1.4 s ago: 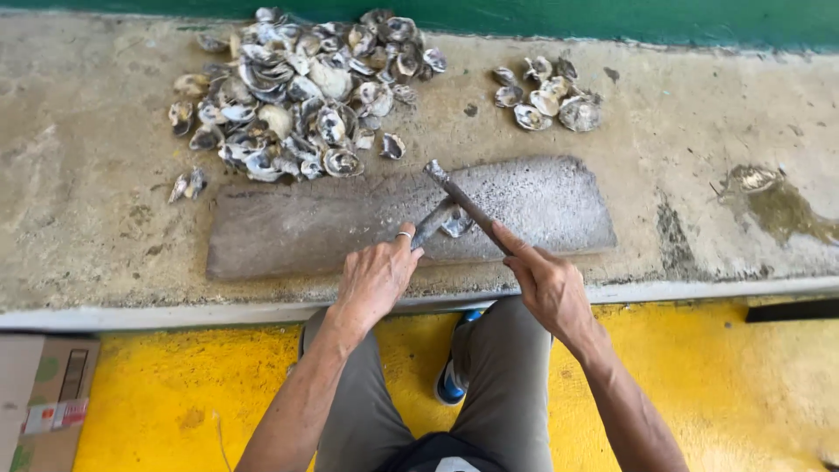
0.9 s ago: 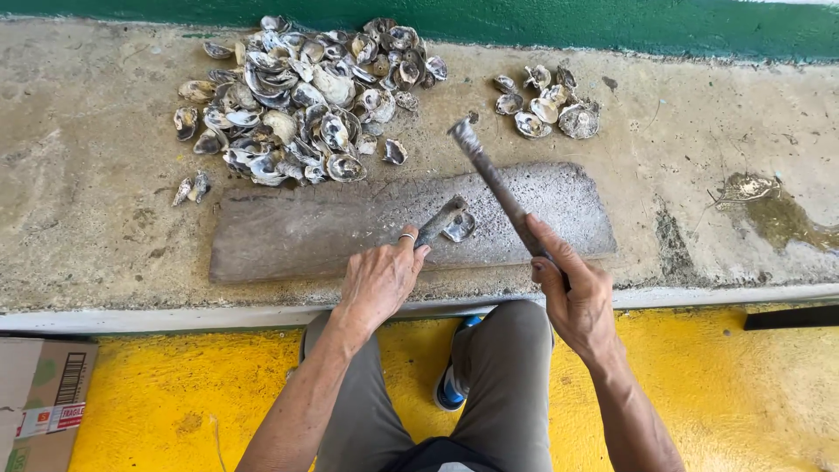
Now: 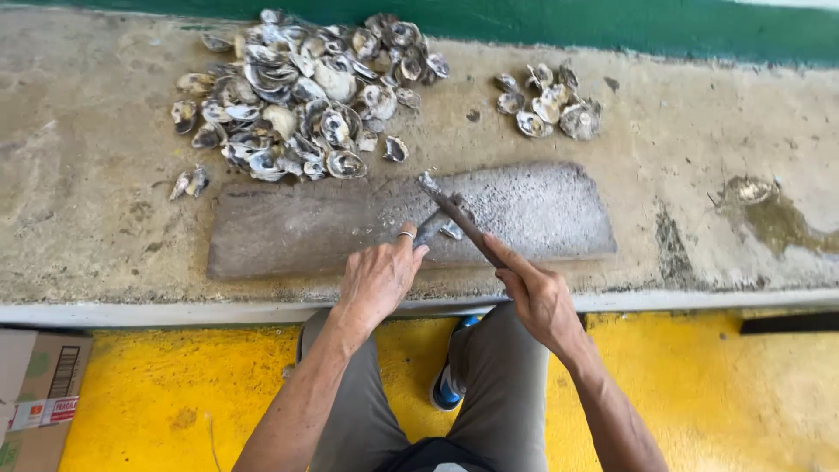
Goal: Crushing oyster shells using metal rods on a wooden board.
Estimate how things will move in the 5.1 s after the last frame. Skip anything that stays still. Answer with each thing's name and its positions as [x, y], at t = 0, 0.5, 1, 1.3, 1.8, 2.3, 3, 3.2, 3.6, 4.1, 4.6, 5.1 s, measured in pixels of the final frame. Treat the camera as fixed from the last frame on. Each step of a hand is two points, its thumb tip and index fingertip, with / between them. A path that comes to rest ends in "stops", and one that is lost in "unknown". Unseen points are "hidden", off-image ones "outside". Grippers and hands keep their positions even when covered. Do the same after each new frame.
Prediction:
long metal rod: [467, 226] [479, 212] [488, 177] [479, 172] [465, 172] [478, 169] [490, 164] [528, 163] [550, 181] [542, 169] [541, 165] [534, 167]
short metal rod: [430, 227] [430, 224] [425, 231] [421, 230] [416, 232] [436, 200] [440, 184] [440, 170] [501, 114] [408, 122] [394, 95] [390, 109]
small round oyster shell: [454, 227] [454, 227] [454, 227] [454, 227] [454, 227] [454, 227] [460, 206] [463, 197] [533, 141] [561, 145] stops
left hand: [422, 244]/[407, 224] [420, 246]/[407, 223] [419, 259]/[403, 237] [418, 255]/[403, 236] [414, 257]/[401, 243] [437, 228]/[424, 215] [446, 214]/[438, 201] [451, 197]/[443, 190] [516, 139]/[511, 136] [408, 137]/[402, 130] [380, 120]/[381, 71] [382, 129]/[384, 98]
right hand: [502, 270]/[491, 232] [505, 255]/[499, 218] [487, 226]/[504, 201] [480, 218]/[496, 188] [473, 219]/[485, 190] [479, 217]/[488, 191] [488, 212]/[500, 188] [505, 210]/[525, 191] [516, 216]/[542, 202] [512, 217]/[536, 199] stops

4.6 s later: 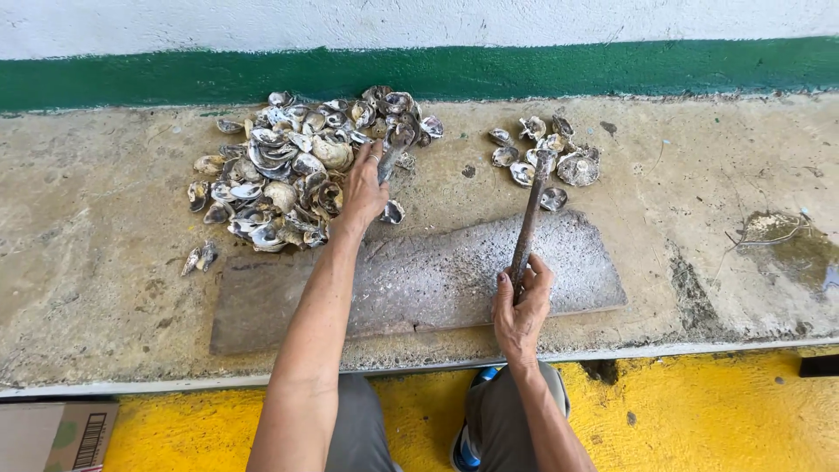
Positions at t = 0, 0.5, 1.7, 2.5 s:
long metal rod: [530, 223] [523, 226] [514, 223] [511, 224]
short metal rod: [388, 161] [384, 175] [384, 285] [371, 304]
left hand: [378, 185]/[374, 141] [378, 194]/[378, 166] [387, 300]/[388, 273] [366, 315]/[371, 313]

